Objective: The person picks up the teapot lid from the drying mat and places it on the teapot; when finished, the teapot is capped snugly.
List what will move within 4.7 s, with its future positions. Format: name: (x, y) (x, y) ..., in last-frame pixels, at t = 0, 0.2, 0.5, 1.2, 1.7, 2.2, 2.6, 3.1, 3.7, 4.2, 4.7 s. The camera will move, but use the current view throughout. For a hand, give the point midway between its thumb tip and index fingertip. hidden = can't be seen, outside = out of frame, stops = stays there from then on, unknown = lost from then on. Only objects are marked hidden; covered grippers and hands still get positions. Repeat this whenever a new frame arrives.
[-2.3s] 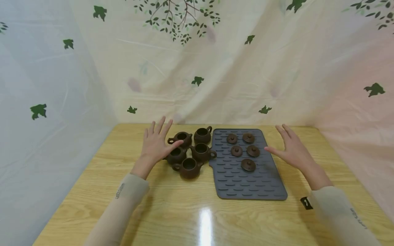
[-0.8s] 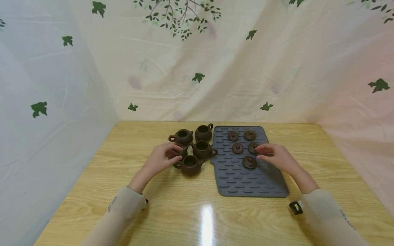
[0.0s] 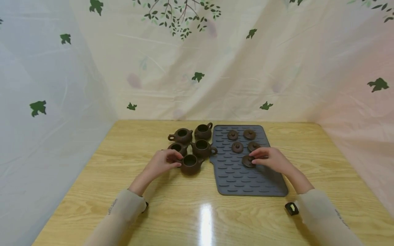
brown clay teapot lid: (249, 161) (249, 161) (249, 161) (248, 162) (246, 161) (242, 161) (235, 160) (226, 160) (216, 158) (208, 156) (203, 160)
right hand: (251, 158) (251, 159) (250, 158) (250, 159) (247, 159) (242, 158) (236, 157) (228, 156) (217, 154) (210, 153) (204, 157)

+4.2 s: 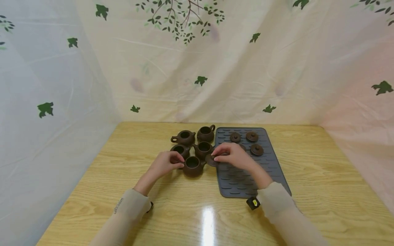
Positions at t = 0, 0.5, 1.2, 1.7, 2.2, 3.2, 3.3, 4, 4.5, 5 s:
brown clay teapot lid: (212, 160) (207, 163) (197, 165) stops
left hand: (184, 164) (186, 169) (186, 168) (186, 168) (187, 168) (186, 167) (186, 166) (181, 157) (177, 153) (175, 153)
right hand: (213, 157) (208, 161) (198, 161) (196, 162) (195, 164) (197, 162) (198, 161) (211, 153) (222, 148) (232, 144)

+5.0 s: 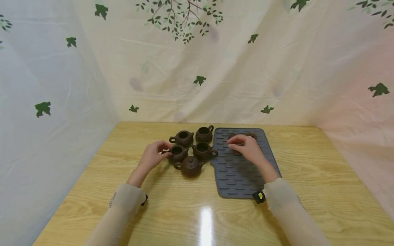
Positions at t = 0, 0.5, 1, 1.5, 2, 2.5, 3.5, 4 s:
brown clay teapot lid: (236, 152) (236, 152) (237, 151) (236, 151) (231, 148) (221, 144) (182, 144) (177, 150)
right hand: (229, 143) (236, 143) (236, 148) (237, 148) (232, 145) (222, 141) (184, 143) (178, 147)

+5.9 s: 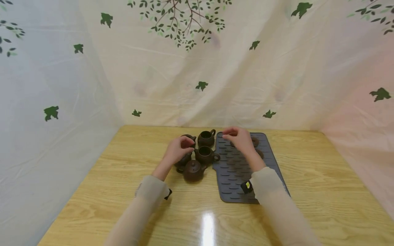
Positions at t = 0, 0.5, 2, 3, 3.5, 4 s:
brown clay teapot lid: (260, 155) (260, 155) (238, 149) (212, 145) (204, 147) (203, 150)
right hand: (225, 134) (254, 142) (238, 147) (214, 142) (205, 144) (204, 147)

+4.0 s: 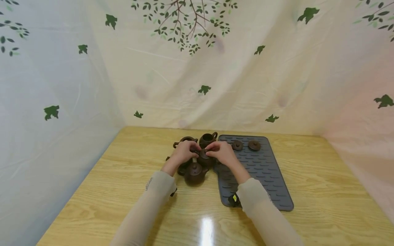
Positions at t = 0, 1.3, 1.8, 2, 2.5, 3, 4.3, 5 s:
brown clay teapot lid: (238, 146) (238, 146) (238, 146) (238, 146) (237, 147) (237, 146) (231, 143) (221, 142)
left hand: (200, 152) (190, 141) (185, 140) (184, 141) (183, 142) (183, 143) (183, 143) (183, 146)
right hand: (206, 151) (219, 145) (228, 142) (231, 141) (238, 141) (239, 143) (233, 140) (222, 140)

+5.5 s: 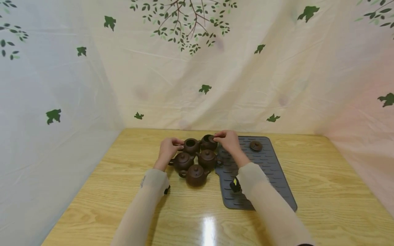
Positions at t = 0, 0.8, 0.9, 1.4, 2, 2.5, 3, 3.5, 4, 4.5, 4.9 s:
brown clay teapot lid: (213, 139) (197, 140) (196, 140) (191, 142) (190, 142) (190, 143) (191, 142) (191, 142) (191, 142) (191, 142) hidden
left hand: (184, 145) (184, 144) (184, 145) (184, 144) (184, 145) (184, 145) (184, 145) (184, 144) (188, 138) (193, 136) (197, 139)
right hand: (215, 137) (199, 137) (197, 137) (192, 138) (191, 139) (191, 140) (194, 139) (204, 135) (218, 132) (234, 132) (246, 135)

